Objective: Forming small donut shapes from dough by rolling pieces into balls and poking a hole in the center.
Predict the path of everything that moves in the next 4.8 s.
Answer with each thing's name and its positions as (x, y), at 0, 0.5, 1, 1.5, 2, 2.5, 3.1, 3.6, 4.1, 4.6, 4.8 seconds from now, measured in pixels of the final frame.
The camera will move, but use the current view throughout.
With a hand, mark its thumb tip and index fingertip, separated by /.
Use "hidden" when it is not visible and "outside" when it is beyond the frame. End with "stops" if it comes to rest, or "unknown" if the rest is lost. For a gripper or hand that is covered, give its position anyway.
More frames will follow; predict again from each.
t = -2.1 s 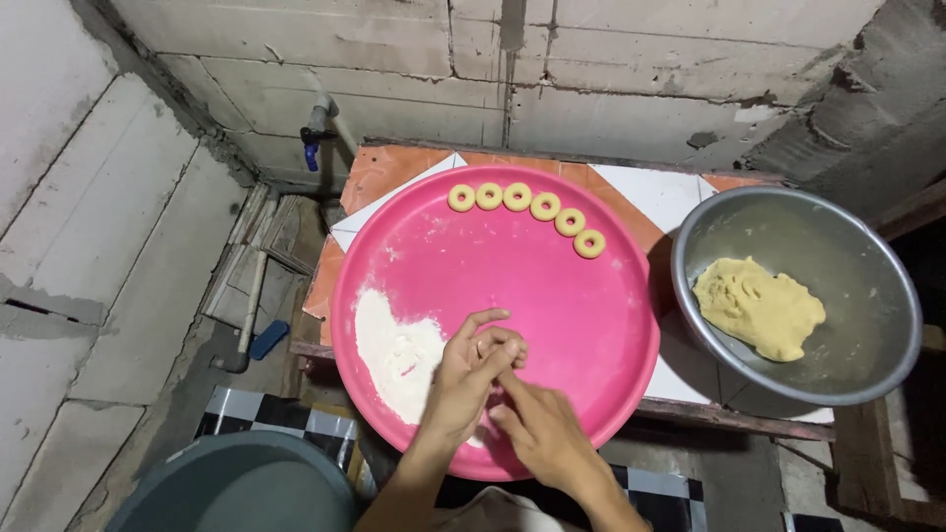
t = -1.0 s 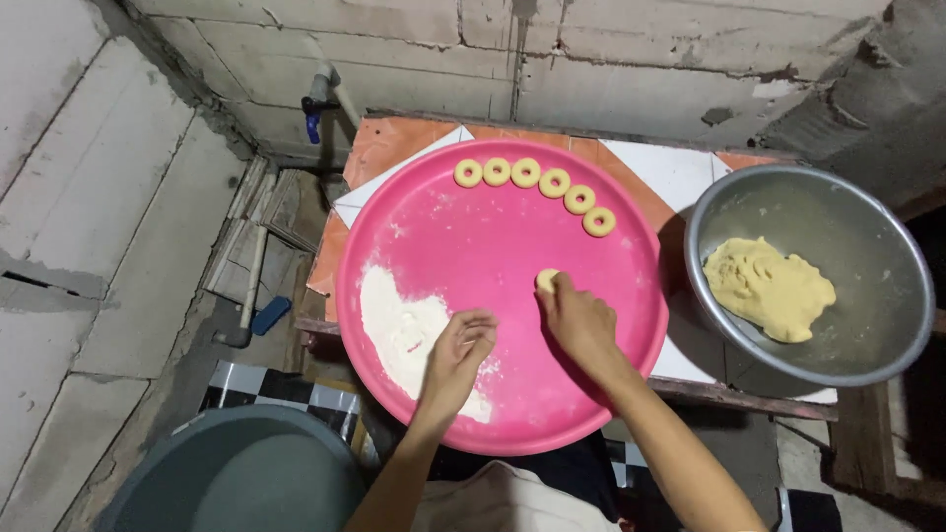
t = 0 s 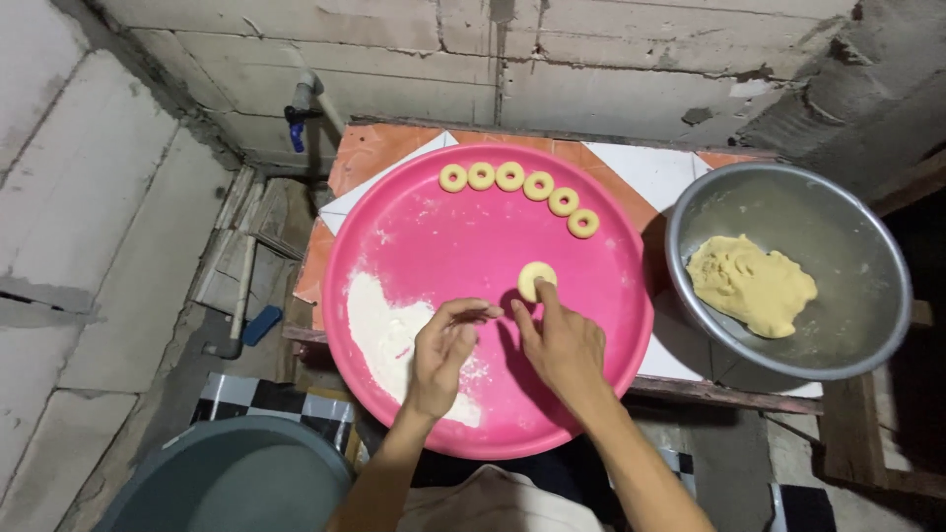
small yellow dough ring: (537, 281) (534, 309) (546, 293) (526, 291) (519, 341) (528, 289) (512, 341) (529, 289) (500, 369) (532, 295) (521, 297)
left hand: (475, 326)/(491, 304) (493, 314)/(516, 305) (488, 349)/(510, 304) (461, 326)/(482, 313) (531, 361)/(561, 315) (476, 335)/(489, 326) (517, 354)/(554, 299) (469, 327)/(486, 316) (520, 325)/(546, 280) (472, 322)/(489, 311) (478, 323)/(503, 313)
right hand: (511, 307)/(533, 297) (560, 307)/(538, 309) (526, 319)/(533, 310) (527, 286)/(536, 308) (529, 337)/(526, 357) (519, 303)/(530, 298) (527, 334)/(516, 364) (523, 297)/(529, 297) (515, 358)/(500, 377) (517, 304)/(531, 307) (533, 301)/(528, 312)

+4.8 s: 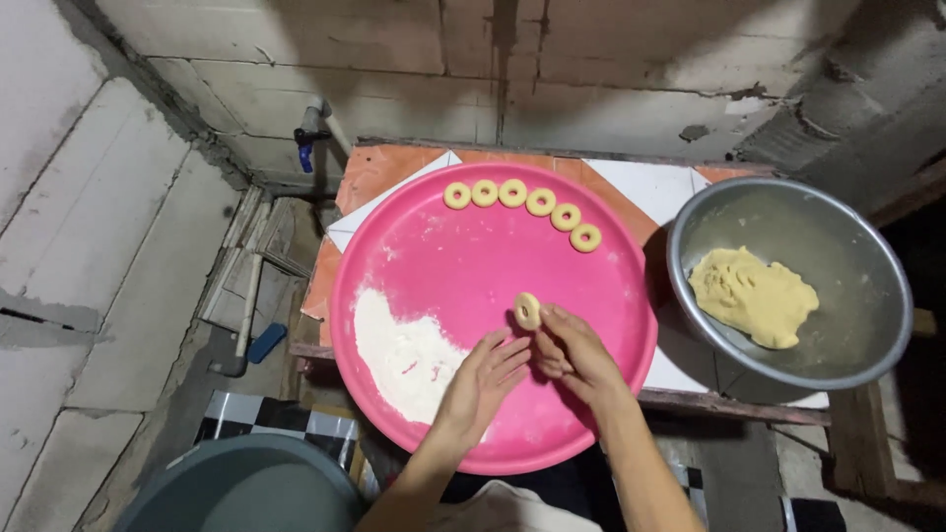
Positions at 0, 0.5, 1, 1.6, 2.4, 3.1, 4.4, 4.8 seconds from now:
small yellow dough ring: (526, 310) (528, 308) (530, 307) (519, 360) (521, 336) (543, 304) (531, 322) (513, 362)
left hand: (485, 336)/(509, 326) (560, 391)/(582, 347) (481, 338)/(494, 328) (512, 319)/(543, 290) (485, 331)/(516, 324) (494, 349)/(508, 339) (477, 351)/(484, 335) (511, 324)/(536, 307)
right hand: (538, 314)/(534, 325) (529, 385)/(518, 371) (521, 321)/(535, 314) (526, 368)/(520, 377) (535, 340)/(528, 348) (523, 335)/(544, 321) (518, 330)/(531, 335) (534, 365)/(513, 376)

